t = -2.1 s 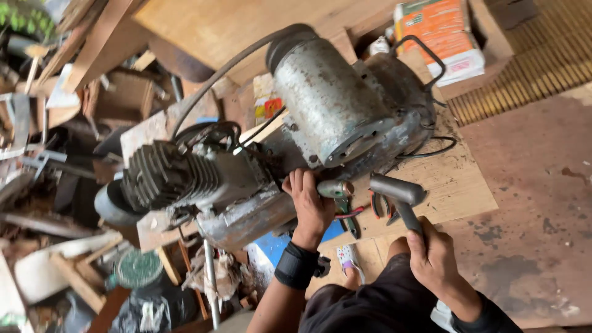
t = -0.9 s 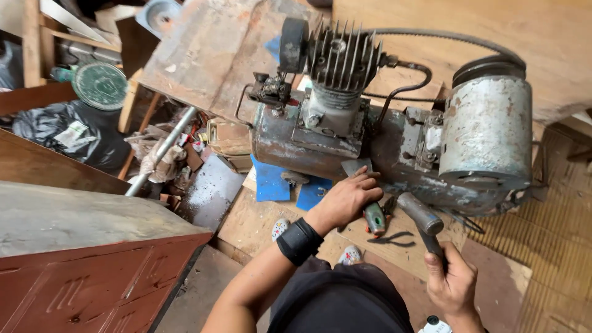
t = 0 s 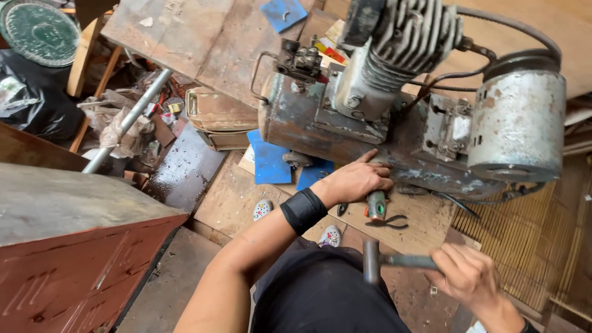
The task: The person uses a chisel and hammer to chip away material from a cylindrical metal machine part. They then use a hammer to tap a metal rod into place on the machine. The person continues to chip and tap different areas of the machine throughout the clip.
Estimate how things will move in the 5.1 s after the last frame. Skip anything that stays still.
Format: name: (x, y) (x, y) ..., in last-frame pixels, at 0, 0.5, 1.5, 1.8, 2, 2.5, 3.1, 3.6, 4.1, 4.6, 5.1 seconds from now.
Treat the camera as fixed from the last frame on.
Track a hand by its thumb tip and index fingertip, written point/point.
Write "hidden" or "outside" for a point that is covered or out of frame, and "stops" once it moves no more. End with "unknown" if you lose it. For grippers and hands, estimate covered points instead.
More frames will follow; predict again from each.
metal hammer with dark handle: (400, 262) (394, 261) (401, 253) (392, 259) (390, 256) (387, 250) (381, 252) (371, 251) (361, 248) (360, 249) (356, 244)
green-handled chisel scraper: (376, 196) (373, 195) (372, 198) (367, 197) (367, 198) (362, 197) (353, 190) (343, 187) (336, 185) stops
left hand: (378, 191)/(387, 188) (380, 191)/(389, 185) (377, 190)/(387, 188) (373, 188)/(379, 187) (371, 190)/(377, 189) (368, 187)/(374, 186) (357, 180)/(365, 178) (348, 176)/(351, 177) (341, 174)/(351, 174) stops
right hand: (419, 266)/(439, 258) (417, 266)/(434, 259) (424, 258)/(436, 249) (415, 265)/(428, 252) (412, 261)/(425, 254) (408, 257)/(425, 250) (400, 259)/(420, 252) (390, 256)/(410, 249) (379, 253)/(393, 242) (380, 253)/(392, 243) (375, 252)/(394, 245)

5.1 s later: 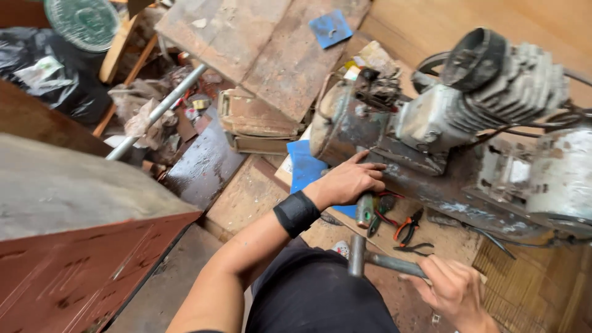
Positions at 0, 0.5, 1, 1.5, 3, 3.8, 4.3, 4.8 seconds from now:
metal hammer with dark handle: (384, 262) (389, 255) (395, 255) (397, 255) (419, 283) (426, 281) (437, 282) (437, 284)
green-handled chisel scraper: (365, 202) (369, 200) (371, 200) (370, 203) (398, 216) (409, 219) (385, 212) (374, 224)
left hand: (372, 192)/(378, 191) (372, 191)/(380, 189) (373, 192)/(378, 189) (374, 196)/(383, 194) (401, 210)/(404, 208) (415, 211)/(421, 208) (389, 205)/(407, 201) (381, 213)/(391, 209)
right hand: (403, 271)/(423, 266) (405, 268)/(427, 266) (407, 266)/(429, 263) (411, 269)/(432, 270) (431, 288)/(446, 284) (442, 294)/(455, 291) (453, 301)/(464, 307) (447, 302)/(466, 312)

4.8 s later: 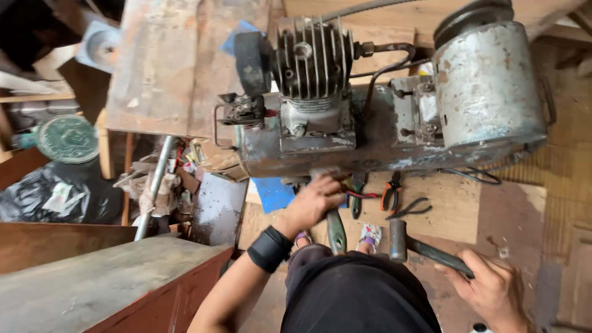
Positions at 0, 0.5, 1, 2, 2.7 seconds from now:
metal hammer with dark handle: (423, 250) (412, 252) (402, 255) (348, 235) (364, 249)
green-handled chisel scraper: (333, 217) (331, 215) (330, 199) (313, 178) (319, 179)
left hand: (336, 204)/(344, 196) (334, 200)/(338, 193) (335, 183)/(335, 177) (321, 160)/(326, 158) (326, 160)/(331, 157)
right hand: (437, 265)/(461, 269) (425, 268)/(449, 271) (409, 267)/(431, 267) (378, 245)/(399, 233) (384, 254)/(413, 244)

